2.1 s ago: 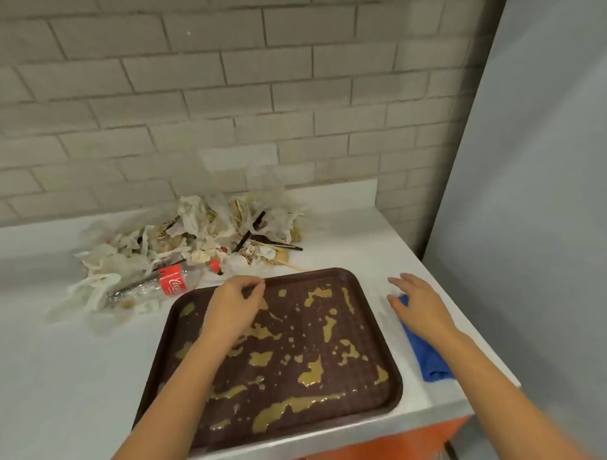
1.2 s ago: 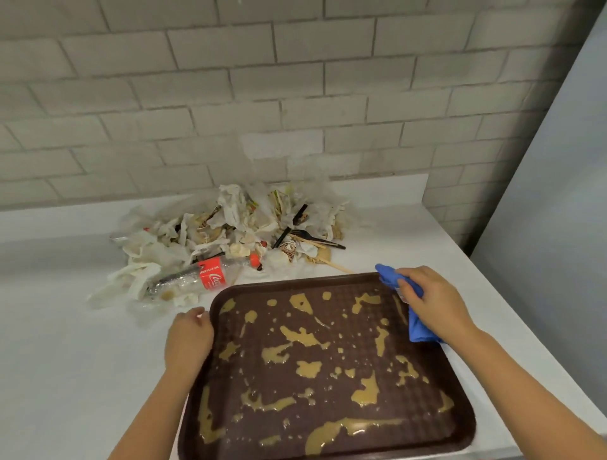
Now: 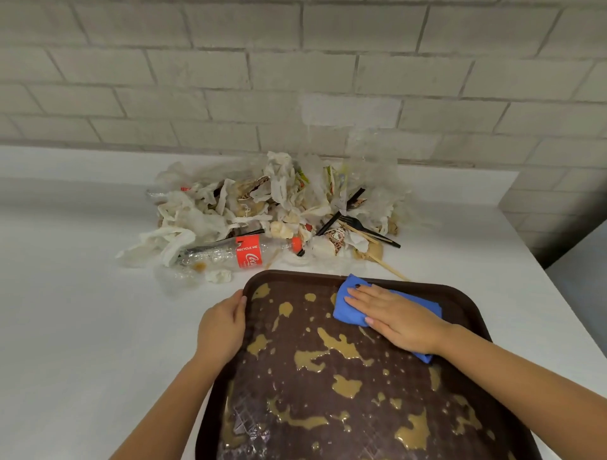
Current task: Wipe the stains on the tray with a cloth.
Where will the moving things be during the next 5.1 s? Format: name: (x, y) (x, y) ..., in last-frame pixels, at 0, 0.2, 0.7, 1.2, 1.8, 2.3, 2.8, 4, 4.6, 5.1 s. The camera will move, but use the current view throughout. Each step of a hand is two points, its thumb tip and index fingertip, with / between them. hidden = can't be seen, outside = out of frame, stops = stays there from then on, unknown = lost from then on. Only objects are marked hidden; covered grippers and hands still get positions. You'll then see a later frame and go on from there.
brown plastic tray: (358, 375) (355, 373) (353, 364) (354, 363) (359, 363) (361, 366) (361, 372) (365, 378) (367, 380) (370, 378)
blue cloth: (387, 315) (355, 308) (302, 302) (290, 310) (286, 343) (293, 331) (348, 334) (428, 343) (318, 338) (282, 366)
left hand: (242, 294)/(245, 288) (241, 293)/(247, 290) (239, 295)/(246, 305) (239, 292)/(249, 301) (236, 295)/(244, 302) (236, 297)/(245, 304) (239, 295)/(246, 296) (240, 297)/(249, 307) (238, 296)/(246, 307) (237, 296)/(244, 313)
right hand: (367, 316)/(346, 294) (337, 312)/(315, 292) (281, 308)/(264, 290) (269, 318)/(253, 299) (264, 352)/(241, 342) (266, 334)/(247, 320) (329, 328)/(310, 304) (406, 323)/(400, 296) (294, 328)/(284, 300) (257, 367)/(239, 344)

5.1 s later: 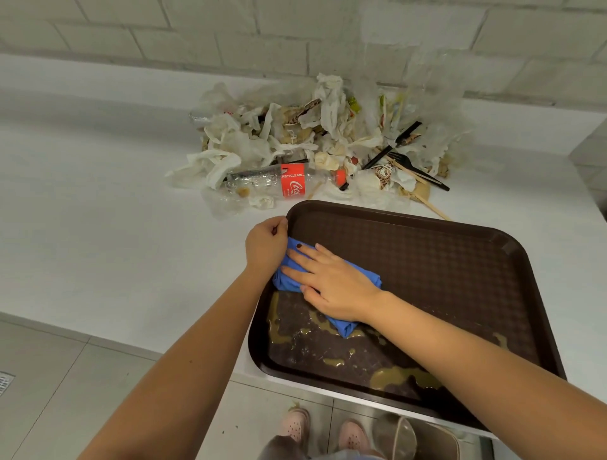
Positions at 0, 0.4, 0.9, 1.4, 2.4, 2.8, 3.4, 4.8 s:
brown plastic tray: (406, 305) (407, 305) (409, 305) (409, 307) (405, 309) (405, 308) (404, 304) (393, 304)
blue cloth: (325, 283) (322, 301) (317, 325) (316, 336) (334, 297) (331, 292) (327, 344) (447, 330)
left hand: (282, 221)/(287, 238) (282, 220)/(288, 234) (282, 218)/(288, 222) (281, 219)/(289, 228) (283, 218)/(286, 228) (282, 218)/(286, 224) (286, 217)/(284, 234) (287, 217)/(287, 221)
right hand: (301, 282)/(282, 263) (298, 301)/(276, 286) (295, 330)/(271, 316) (282, 345)/(269, 335) (304, 299)/(290, 296) (305, 293)/(286, 280) (311, 351)/(284, 352) (440, 318)/(418, 286)

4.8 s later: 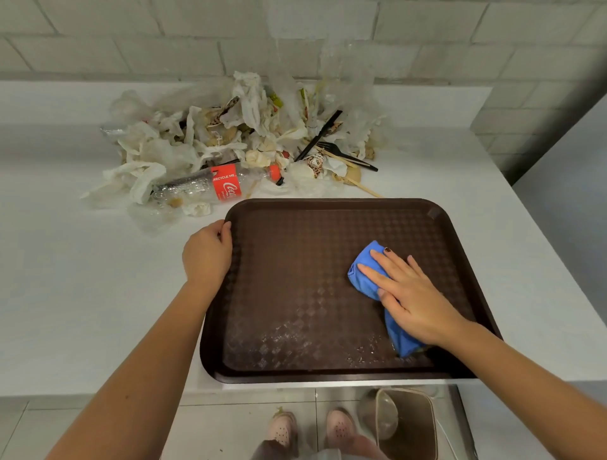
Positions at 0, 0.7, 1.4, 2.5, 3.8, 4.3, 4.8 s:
brown plastic tray: (343, 285) (332, 286) (341, 283) (345, 283) (350, 272) stops
blue cloth: (391, 297) (438, 301) (413, 309) (284, 313) (326, 299) (274, 304) (264, 306)
right hand: (383, 288)/(360, 263) (430, 292)/(431, 259) (401, 305)/(396, 269) (268, 317)/(266, 276) (294, 292)/(292, 260) (241, 298)/(251, 274) (233, 302)/(246, 280)

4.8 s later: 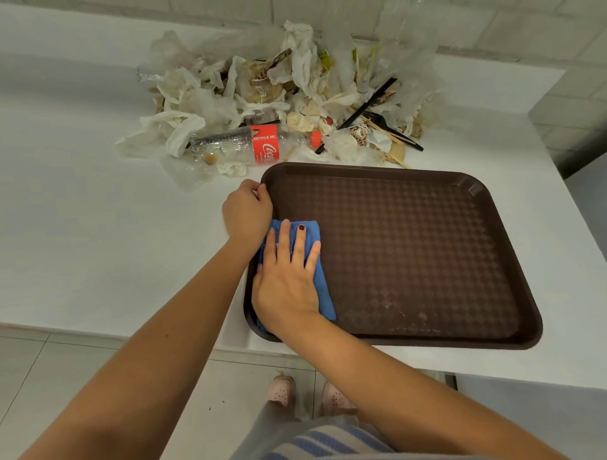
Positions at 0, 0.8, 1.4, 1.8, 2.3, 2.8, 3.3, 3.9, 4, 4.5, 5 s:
brown plastic tray: (389, 251) (380, 255) (377, 257) (375, 256) (382, 254) (386, 253) (384, 255) (379, 256) (376, 257) (370, 259) (370, 261)
blue cloth: (294, 275) (424, 281) (484, 281) (471, 237) (424, 214) (322, 226) (314, 282) (454, 257) (471, 261) (533, 272) (576, 307)
left hand: (258, 181)/(258, 189) (264, 181)/(259, 198) (266, 181)/(259, 194) (265, 182)/(257, 200) (263, 180)/(261, 190) (255, 183)/(262, 202) (258, 182)/(261, 191) (263, 181)/(261, 184) (263, 181)/(260, 183) (265, 181)/(261, 185) (266, 183)/(262, 189)
right hand: (266, 268)/(277, 247) (399, 269)/(394, 238) (467, 267)/(473, 240) (456, 222)/(463, 200) (399, 199)/(400, 178) (294, 222)/(286, 195) (292, 292)/(274, 272) (432, 242)/(429, 219) (452, 245)/(450, 224) (531, 250)/(530, 227) (559, 290)/(558, 265)

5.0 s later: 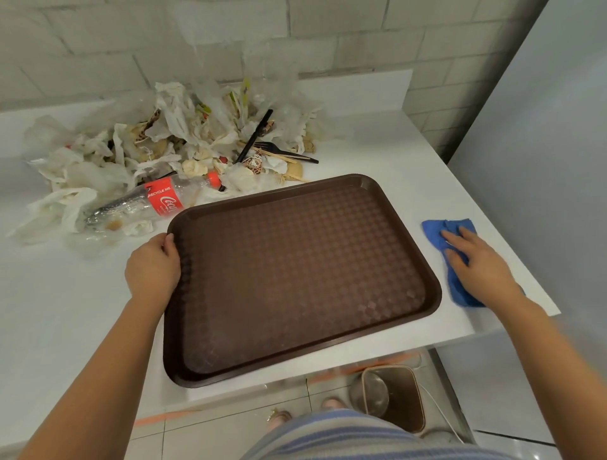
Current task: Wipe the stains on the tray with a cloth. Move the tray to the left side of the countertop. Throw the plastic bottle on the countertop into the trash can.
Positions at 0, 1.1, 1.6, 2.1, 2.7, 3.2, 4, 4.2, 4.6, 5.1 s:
brown plastic tray: (294, 275) (269, 235) (66, 230) outside outside outside outside stops
clear Coca-Cola bottle with red label: (156, 199) (156, 199) (156, 199) (156, 199) (156, 199) (156, 199) (156, 199) (152, 197) (78, 141) (132, 223)
clear plastic bottle with red barcode label: hidden hidden hidden hidden (63, 158) (63, 158) (63, 158) (62, 156) outside outside
left hand: (167, 234)/(169, 240) (112, 257)/(108, 256) outside outside outside outside (21, 170)/(22, 142) (41, 172)/(44, 146) outside outside
right hand: (451, 252)/(446, 231) (388, 195)/(386, 189) (195, 183)/(207, 174) outside/(14, 183) outside/(5, 176) (4, 196)/(23, 187) (110, 219)/(98, 188) (123, 218)/(102, 180) (61, 167)/(50, 105) (93, 150)/(155, 114)

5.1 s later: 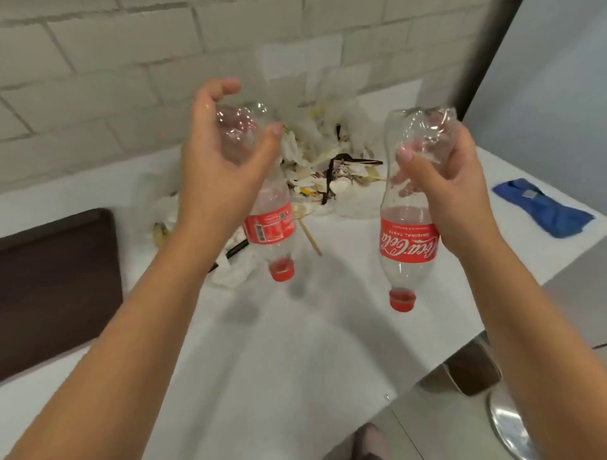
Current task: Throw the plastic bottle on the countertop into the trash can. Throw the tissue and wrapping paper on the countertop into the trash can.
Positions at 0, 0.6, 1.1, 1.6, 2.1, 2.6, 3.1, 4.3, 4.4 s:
clear Coca-Cola bottle with red label: (414, 209) (600, 287) (542, 311) (572, 305) outside hidden hidden hidden hidden
clear plastic bottle with red barcode label: (262, 194) (567, 302) (522, 327) (518, 322) hidden hidden hidden hidden hidden
translucent plastic wrapping: (204, 155) (204, 155) (204, 155) (204, 155) (204, 155) (204, 155) (209, 158) (183, 143) (190, 169)
left hand: (276, 123)/(242, 88) (595, 293)/(566, 251) (538, 337)/(526, 314) (520, 327)/(512, 311) (545, 223)/(559, 218) (302, 176)/(309, 176) (276, 159)/(252, 134) (164, 104)/(184, 94) (175, 115)/(188, 128)
right hand: (399, 151)/(424, 117) (590, 262)/outside (530, 311)/(547, 295) (522, 316)/(527, 300) (569, 203)/(570, 197) (342, 150)/(338, 130) (298, 146)/(290, 135) (332, 120)/(333, 98) (333, 129)/(329, 108)

